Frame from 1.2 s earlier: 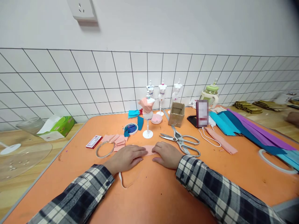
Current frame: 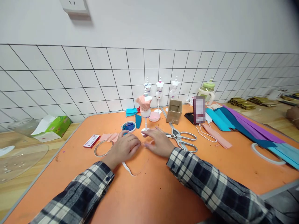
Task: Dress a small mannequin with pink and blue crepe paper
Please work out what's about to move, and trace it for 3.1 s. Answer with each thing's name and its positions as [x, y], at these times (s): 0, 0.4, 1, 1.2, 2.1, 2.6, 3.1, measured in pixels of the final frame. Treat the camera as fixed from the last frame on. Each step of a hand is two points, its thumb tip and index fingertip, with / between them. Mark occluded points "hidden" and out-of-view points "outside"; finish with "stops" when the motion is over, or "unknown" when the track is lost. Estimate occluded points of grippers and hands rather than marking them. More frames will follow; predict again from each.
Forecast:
small white mannequin with pink paper bodice: [145, 110] [145, 110] [142, 127] [140, 128] [135, 125] [132, 125] [122, 123]
pink crepe paper strip: [143, 142] [154, 136] [134, 127] [138, 126] [136, 120] [135, 122] [132, 127]
left hand: [138, 145]/[139, 147] [143, 117]/[139, 108] [144, 137]/[142, 141] [135, 144]/[143, 130] [131, 118]/[140, 127] [125, 115]/[135, 127] [119, 113]/[125, 123]
right hand: [146, 144]/[143, 135] [160, 134]/[160, 135] [141, 115]/[141, 119] [147, 115]/[148, 115] [143, 115]/[143, 118] [139, 118]/[140, 120] [140, 125]/[144, 122]

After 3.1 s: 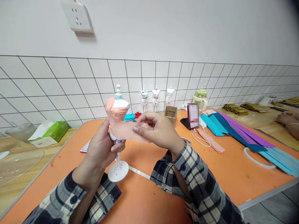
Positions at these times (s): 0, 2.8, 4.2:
small white mannequin with pink paper bodice: [118, 128] [131, 126] [136, 132]
pink crepe paper strip: [126, 131] [132, 126] [117, 127]
left hand: [115, 118]/[120, 127] [135, 133]/[132, 119] [132, 135]/[140, 137]
right hand: [133, 129]/[137, 127] [133, 122]/[134, 118] [129, 120]/[141, 103]

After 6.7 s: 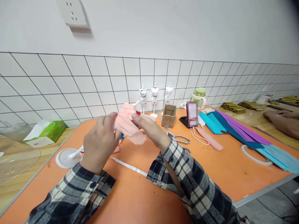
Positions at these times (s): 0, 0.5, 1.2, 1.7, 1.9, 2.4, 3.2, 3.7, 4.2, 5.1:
small white mannequin with pink paper bodice: [119, 126] [122, 127] [121, 129] [118, 127] [122, 130] [121, 130] [119, 130] [122, 130] [120, 132] [131, 136]
pink crepe paper strip: [129, 129] [129, 128] [126, 124] [127, 124] [126, 123] [128, 123] [126, 124] [125, 123] [122, 124] [133, 124]
left hand: [119, 126]/[116, 114] [126, 127]/[124, 122] [119, 124]/[126, 127] [119, 120]/[119, 130] [123, 123]/[125, 132] [119, 120]/[129, 128] [116, 120]/[126, 129] [118, 119]/[129, 126] [109, 128]/[130, 132] [128, 127]/[138, 129]
right hand: [134, 116]/[133, 125] [128, 121]/[133, 126] [129, 121]/[139, 123] [126, 123]/[132, 129] [130, 118]/[133, 125] [129, 118]/[136, 123] [131, 128]/[136, 127] [132, 117]/[132, 122] [125, 120]/[128, 122] [128, 128]/[137, 119]

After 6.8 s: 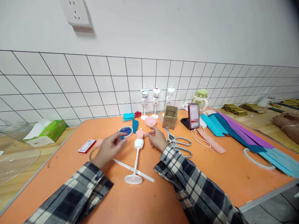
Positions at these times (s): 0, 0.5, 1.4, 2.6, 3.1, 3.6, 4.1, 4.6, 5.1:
thin roll of white double-sided tape: [96, 153] [104, 152] [123, 149] [129, 154] [131, 153] [133, 153] [127, 150] [129, 152] [129, 154]
right hand: [148, 135]/[150, 129] [150, 150]/[146, 146] [133, 171]/[135, 164] [137, 166]/[135, 164] [136, 169]/[134, 170] [140, 162]/[139, 164] [147, 159]/[144, 141] [136, 164]/[139, 162] [139, 163]/[135, 161]

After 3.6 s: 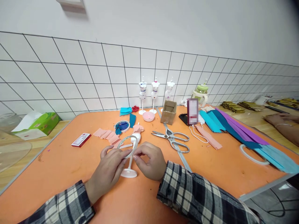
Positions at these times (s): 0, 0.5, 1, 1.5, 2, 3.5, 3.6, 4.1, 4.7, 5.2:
thin roll of white double-sided tape: [128, 147] [122, 144] [124, 147] [123, 148] [124, 149] [123, 147] [123, 147] [123, 156] [117, 152] [91, 139]
left hand: [123, 160]/[132, 153] [124, 156]/[128, 150] [126, 159]/[131, 156] [126, 159]/[129, 157] [127, 160]/[130, 158] [125, 157]/[127, 156] [126, 157]/[127, 157] [127, 159]/[129, 160] [120, 161]/[123, 162] [100, 142]/[101, 140]
right hand: [135, 157]/[133, 159] [142, 154]/[140, 136] [131, 159]/[134, 156] [134, 158]/[130, 156] [135, 157]/[132, 157] [134, 158]/[134, 150] [132, 160]/[133, 150] [135, 155]/[132, 156] [128, 169]/[129, 172] [145, 140]/[141, 141]

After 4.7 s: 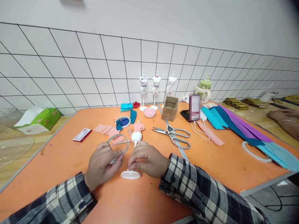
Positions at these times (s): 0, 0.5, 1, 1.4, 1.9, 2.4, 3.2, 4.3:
small white mannequin with pink paper bodice: [136, 136] [136, 136] [136, 136] [134, 129] [133, 129] [134, 129] [132, 127] [129, 130]
pink crepe paper strip: [137, 129] [137, 129] [137, 129] [129, 121] [128, 118] [129, 118] [128, 116] [131, 119]
thin roll of white double-sided tape: [117, 147] [91, 134] [93, 139] stops
left hand: [121, 156]/[124, 157] [100, 137]/[101, 135] [129, 128]/[124, 133] [128, 129]/[125, 136] [128, 129]/[125, 135] [129, 128]/[127, 134] [128, 126]/[126, 133] [129, 132]/[130, 132]
right hand: [128, 164]/[129, 166] [145, 135]/[141, 136] [142, 124]/[139, 118] [136, 128]/[135, 129] [138, 130]/[135, 131] [140, 131]/[135, 131] [135, 134]/[134, 130] [132, 142]/[128, 140]

